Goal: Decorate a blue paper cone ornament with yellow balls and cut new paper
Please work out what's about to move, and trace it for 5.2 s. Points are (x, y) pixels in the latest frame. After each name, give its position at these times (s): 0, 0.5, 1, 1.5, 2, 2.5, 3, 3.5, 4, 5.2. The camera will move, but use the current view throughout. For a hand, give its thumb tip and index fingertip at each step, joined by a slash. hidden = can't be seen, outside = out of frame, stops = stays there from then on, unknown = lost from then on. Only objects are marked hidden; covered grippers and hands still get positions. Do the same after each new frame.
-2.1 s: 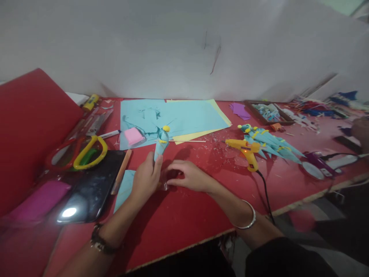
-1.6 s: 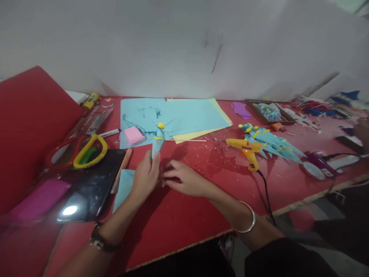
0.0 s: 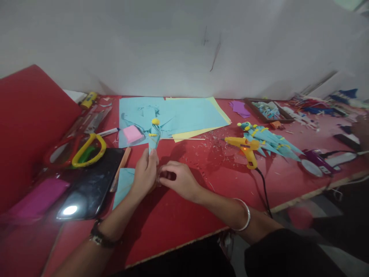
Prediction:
blue paper cone ornament with yellow balls: (153, 140) (156, 140) (158, 141) (157, 141) (158, 141) (158, 141) (160, 141) (164, 143) stops
clear plastic bag of yellow clay: (160, 180) (161, 181) (161, 182) (164, 181) (177, 175) stops
left hand: (155, 150)/(156, 162) (157, 150)/(158, 162) (158, 151)/(159, 163) (157, 151)/(157, 163) (158, 151)/(158, 163) (158, 151)/(158, 163) (159, 152)/(159, 165) (163, 155)/(162, 165) stops
right hand: (161, 179)/(160, 182) (159, 181)/(159, 183) (162, 181)/(160, 185) (169, 162)/(169, 164) (181, 148)/(180, 149) (180, 148)/(181, 145) (182, 147)/(181, 145) (184, 145)/(183, 142) (179, 149)/(181, 148) (182, 148)/(178, 143)

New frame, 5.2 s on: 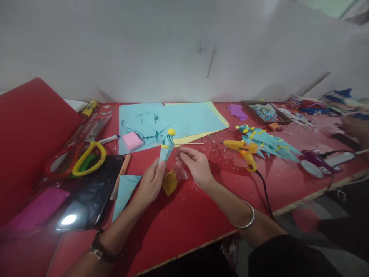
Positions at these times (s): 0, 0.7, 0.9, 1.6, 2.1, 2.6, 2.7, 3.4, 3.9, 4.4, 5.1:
blue paper cone ornament with yellow balls: (165, 150) (171, 158) (168, 161) (160, 162) (162, 163) (165, 164) (164, 165) (163, 165) (163, 165) (163, 168) (159, 167)
clear plastic bag of yellow clay: (172, 179) (172, 179) (172, 179) (172, 179) (172, 179) (172, 179) (172, 179) (172, 179) (172, 179) (178, 178) (172, 168)
small yellow clay piece: (179, 149) (177, 148) (174, 153) (175, 156) (171, 158) (169, 161) (167, 161) (166, 161) hidden hidden hidden
left hand: (164, 162)/(164, 173) (175, 170)/(176, 167) (176, 171)/(176, 164) (172, 168)/(166, 175) (175, 167)/(169, 180) (176, 168)/(170, 180) (176, 170)/(172, 181) (176, 169)/(174, 177) (175, 169)/(172, 177) (173, 170)/(169, 190) (169, 168)/(171, 174)
right hand: (181, 153)/(178, 149) (182, 154)/(175, 147) (178, 158)/(172, 152) (178, 157)/(175, 154) (176, 160)/(169, 158) (171, 162)/(166, 161) (170, 162)/(165, 162) (169, 161)/(165, 161) (177, 155)/(173, 157) (180, 171)/(174, 166) (176, 164)/(172, 159)

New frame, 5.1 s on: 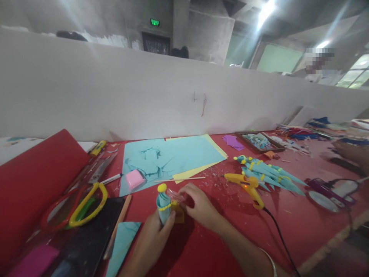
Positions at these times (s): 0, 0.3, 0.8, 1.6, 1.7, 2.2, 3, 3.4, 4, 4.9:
clear plastic bag of yellow clay: (178, 210) (173, 216) (172, 216) (172, 214) (172, 214) (174, 211) (176, 210) stops
left hand: (174, 210)/(176, 217) (171, 208)/(171, 217) (169, 208)/(164, 221) (170, 209)/(165, 224) (170, 210)/(166, 227) (171, 209)/(168, 228) (172, 210)/(166, 226) (172, 211)/(166, 228) stops
right hand: (181, 204)/(177, 198) (178, 205)/(176, 206) (181, 203)/(182, 216) (180, 215)/(177, 220) (178, 216)/(174, 220) (181, 209)/(178, 216) (184, 195)/(185, 194) (187, 190)/(186, 194) (186, 191)/(186, 191) (187, 190)/(184, 189)

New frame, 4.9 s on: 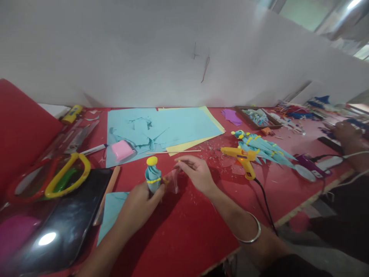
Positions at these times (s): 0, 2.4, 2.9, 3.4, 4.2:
blue paper cone ornament with yellow balls: (153, 179) (129, 174) (129, 174) (136, 170) (145, 164)
clear plastic bag of yellow clay: (168, 182) (158, 186) stops
small yellow clay piece: (176, 162) hidden hidden hidden (170, 172)
left hand: (164, 183)/(158, 200) (95, 197)/(102, 193) unknown
right hand: (179, 163)/(176, 162) (179, 169)/(172, 168) (177, 172)/(170, 172) (176, 172)/(169, 175) (174, 172)/(172, 172)

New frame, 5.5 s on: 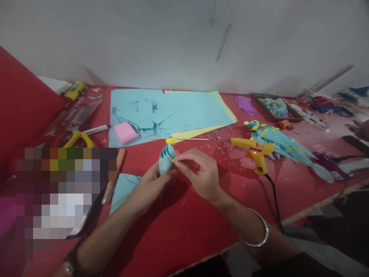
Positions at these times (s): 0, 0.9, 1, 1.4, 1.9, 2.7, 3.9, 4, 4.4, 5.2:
blue paper cone ornament with yellow balls: (167, 160) (168, 161) (168, 161) (169, 162) (146, 150) (146, 151) (154, 151) (154, 151) stops
clear plastic bag of yellow clay: (160, 172) (160, 172) (160, 172) (160, 172) (169, 168) (163, 171) (166, 172) (166, 172) (169, 171) (172, 165)
left hand: (176, 169)/(175, 168) (180, 172)/(182, 167) (181, 171)/(182, 167) (182, 173)/(182, 162) (161, 158)/(158, 158) (160, 152)/(153, 167) (164, 156)/(158, 173) (165, 157)/(158, 173) stops
right hand: (178, 162)/(174, 163) (176, 163)/(173, 161) (175, 164)/(174, 162) (176, 163)/(174, 163) (188, 160)/(184, 161) (174, 167)/(173, 164) (170, 173)/(169, 178) (171, 172)/(170, 178) (175, 169)/(176, 178) (181, 156)/(177, 158)

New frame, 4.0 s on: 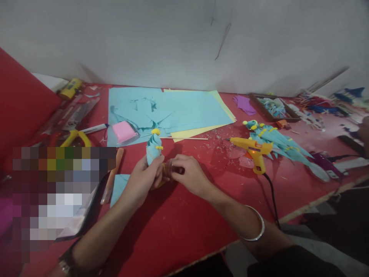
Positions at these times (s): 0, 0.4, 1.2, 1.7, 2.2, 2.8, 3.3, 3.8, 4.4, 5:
blue paper cone ornament with yellow balls: (153, 151) (155, 151) (156, 152) (156, 152) (156, 152) (156, 151) (157, 152) (157, 152) (160, 154) (161, 155)
clear plastic bag of yellow clay: (165, 172) (168, 170) (171, 165) stops
small yellow clay piece: hidden hidden hidden (184, 147) (182, 148) (186, 150) (186, 155) (183, 151) (184, 151) (183, 154)
left hand: (164, 156)/(158, 173) (165, 158)/(158, 173) (165, 159)/(159, 172) (166, 159)/(161, 170) (166, 158)/(160, 170) (167, 158)/(160, 172) (166, 159)/(160, 171) (167, 159)/(161, 171) (169, 162)/(165, 173) (171, 164)/(168, 174)
right hand: (170, 172)/(170, 178) (175, 169)/(175, 177) (180, 155)/(177, 157) (185, 149)/(182, 147) (182, 152)/(181, 149) (182, 153)/(183, 152) (186, 148)/(185, 154) (182, 152)/(180, 148) (186, 149)/(179, 150) (178, 157)/(182, 160)

